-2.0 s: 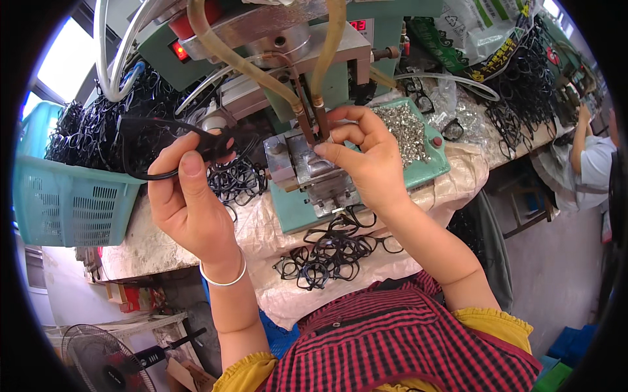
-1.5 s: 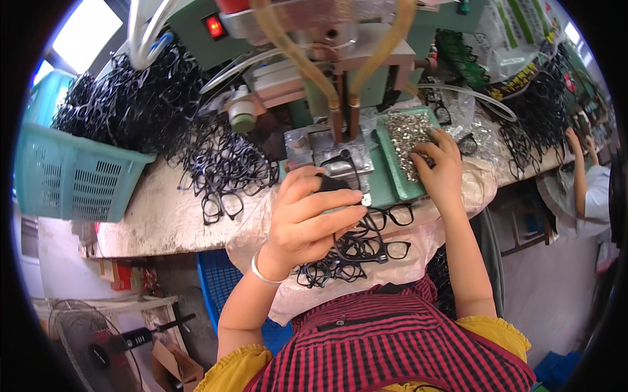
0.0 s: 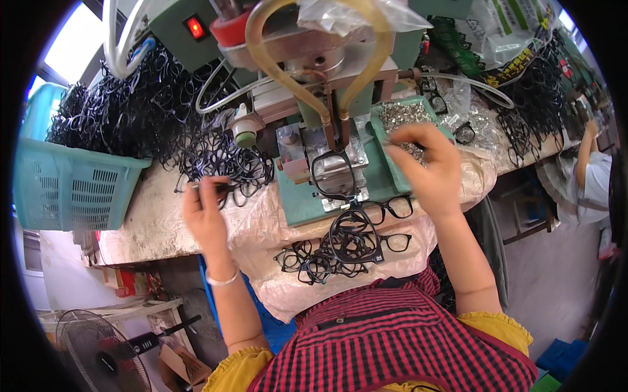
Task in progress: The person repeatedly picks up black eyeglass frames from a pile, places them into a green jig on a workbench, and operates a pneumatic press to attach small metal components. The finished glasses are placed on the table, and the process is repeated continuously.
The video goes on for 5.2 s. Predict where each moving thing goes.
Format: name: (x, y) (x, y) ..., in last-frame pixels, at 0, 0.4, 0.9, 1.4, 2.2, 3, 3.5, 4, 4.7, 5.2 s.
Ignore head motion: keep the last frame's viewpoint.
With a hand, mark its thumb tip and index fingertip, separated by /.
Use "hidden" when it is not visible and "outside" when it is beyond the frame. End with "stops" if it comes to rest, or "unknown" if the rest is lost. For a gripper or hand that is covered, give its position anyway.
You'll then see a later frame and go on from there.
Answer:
black eyeglass frame: (211, 187) (226, 206) (347, 205) (349, 197) (349, 200) (349, 200) hidden hidden hidden hidden
black eyeglass frame: hidden hidden hidden hidden hidden (200, 200) (338, 195) (351, 205) stops
left hand: (207, 179)/(217, 183) (169, 207)/(198, 210) (370, 243)/(334, 239) (372, 265)/(351, 230) unknown
right hand: (394, 152)/(396, 140) (348, 142)/(359, 114) (377, 146)/(380, 121) (415, 143)/(419, 136) (427, 141)/(427, 135) (347, 145)/(358, 107) (404, 144)/(406, 131) (422, 138)/(423, 133) (426, 129)/(422, 122) (370, 137)/(369, 125)

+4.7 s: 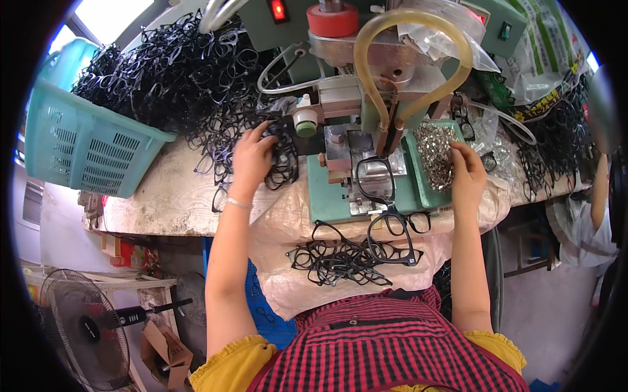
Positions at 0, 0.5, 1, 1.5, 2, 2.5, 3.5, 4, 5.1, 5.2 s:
black eyeglass frame: hidden (220, 152) (242, 143) (387, 208) (383, 207) (384, 211) (384, 211) hidden hidden hidden
black eyeglass frame: hidden hidden hidden hidden hidden hidden (235, 160) (383, 194) (387, 208) (387, 208)
left hand: (268, 148)/(274, 141) (214, 141)/(223, 135) (224, 126)/(263, 122) (382, 192)/(393, 211) (374, 196)/(391, 211) (234, 148)/(236, 150) (232, 163)/(238, 147) (388, 223)/(396, 211) (291, 175)/(284, 163) (285, 179)/(278, 167)
right hand: (457, 153)/(454, 145) (411, 150)/(413, 139) (391, 155)/(401, 126) (447, 161)/(451, 156) (451, 136)/(449, 133) (451, 143)/(450, 136) (393, 152)/(406, 123) (434, 160)/(438, 150) (444, 137)/(445, 133) (449, 147)/(451, 142)

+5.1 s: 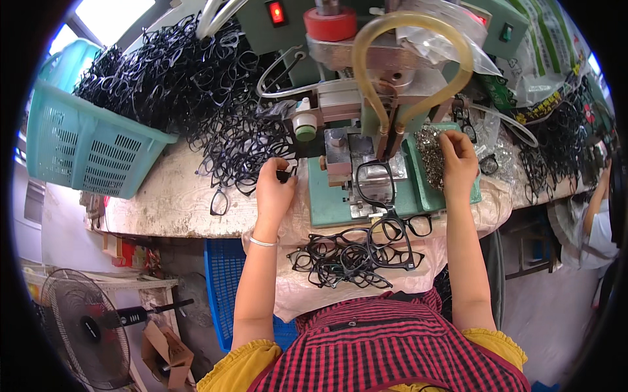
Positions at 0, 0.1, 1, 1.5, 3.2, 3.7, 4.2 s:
black eyeglass frame: (283, 173) (279, 175) (258, 176) (264, 125) (393, 221) stops
left hand: (291, 178)/(285, 166) (286, 182)/(279, 170) (248, 171)/(254, 152) (251, 137)/(258, 119) (387, 229)/(399, 219) (292, 208)/(280, 183) (253, 142)/(259, 132)
right hand: (445, 140)/(446, 136) (450, 150)/(452, 145) (390, 158)/(405, 129) (385, 156)/(400, 126) (461, 158)/(459, 152) unknown

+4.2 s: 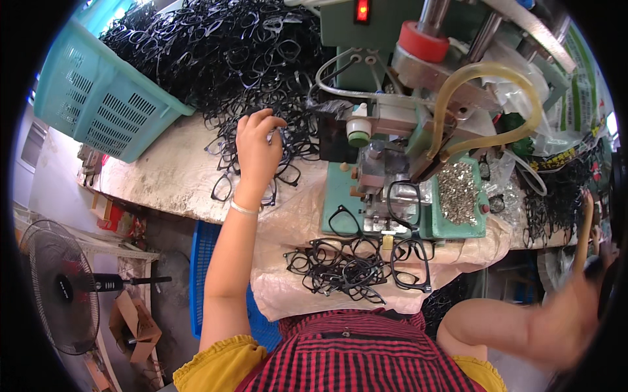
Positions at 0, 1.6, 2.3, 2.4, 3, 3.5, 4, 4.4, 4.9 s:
black eyeglass frame: hidden hidden hidden hidden hidden (266, 163) (344, 121) (414, 223) (411, 234)
left hand: (277, 133)/(286, 124) (408, 216)/(409, 236) (329, 192)/(315, 176) (329, 167)/(297, 136) (278, 125)/(268, 127) (262, 149)/(262, 150) (321, 140)/(326, 124) (400, 237)/(414, 229) (352, 218)/(352, 201)

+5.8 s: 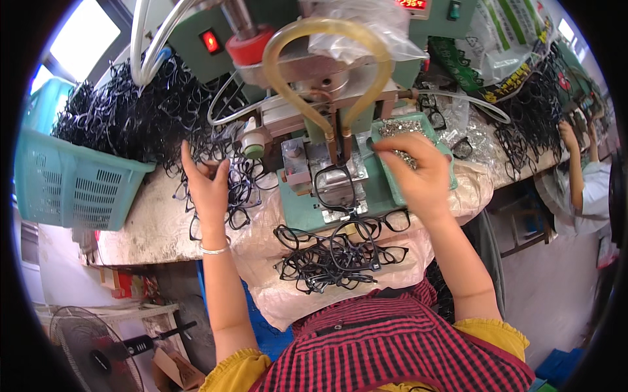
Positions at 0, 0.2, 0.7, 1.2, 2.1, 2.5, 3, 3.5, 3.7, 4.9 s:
black eyeglass frame: hidden (227, 197) (275, 197) (343, 199) (347, 222) (347, 222) (347, 222) hidden hidden hidden
black eyeglass frame: hidden hidden hidden hidden hidden (197, 169) (206, 157) (348, 208) (341, 207) (349, 223)
left hand: (222, 163)/(195, 146) (225, 186)/(226, 182) (278, 202)/(289, 196) (355, 224)/(360, 214) (219, 171)/(223, 161) (196, 161)/(206, 160) (202, 170)/(206, 150) (351, 226)/(360, 216) (344, 228)/(361, 218) (209, 167)/(220, 179)
right hand: (388, 158)/(386, 149) (357, 156)/(365, 135) (369, 171)/(369, 142) (399, 158)/(400, 150) (447, 173)/(449, 168) (372, 153)/(373, 137) (347, 159)/(358, 127) (414, 162)/(416, 155) (398, 152)/(399, 147) (388, 161)/(387, 148)

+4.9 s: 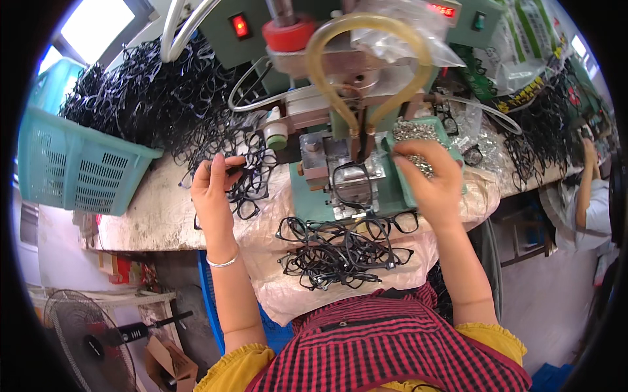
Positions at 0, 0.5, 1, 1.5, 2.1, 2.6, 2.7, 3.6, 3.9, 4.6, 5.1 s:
black eyeglass frame: (228, 174) (258, 147) (364, 205) (364, 212) (364, 212) (364, 212) (364, 212) hidden hidden hidden hidden
black eyeglass frame: hidden hidden hidden hidden (254, 164) (254, 194) (257, 206) (364, 214) stops
left hand: (221, 158)/(231, 170) (216, 139)/(233, 159) (401, 257)/(374, 249) (271, 241)/(259, 234) (249, 164)/(248, 156) (228, 179)/(240, 182) (233, 188)/(245, 192) (363, 197)/(375, 210) (358, 211)/(375, 223) (245, 204)/(248, 193) (229, 158)/(238, 150)
right hand: (402, 162)/(402, 150) (363, 156)/(373, 130) (427, 164)/(429, 154) (430, 155)/(430, 151) (446, 167)/(448, 159) (379, 154)/(383, 137) (373, 155)/(385, 128) (427, 166)/(430, 157) (414, 150)/(416, 143) (431, 153)/(431, 147) (389, 157)/(389, 142)

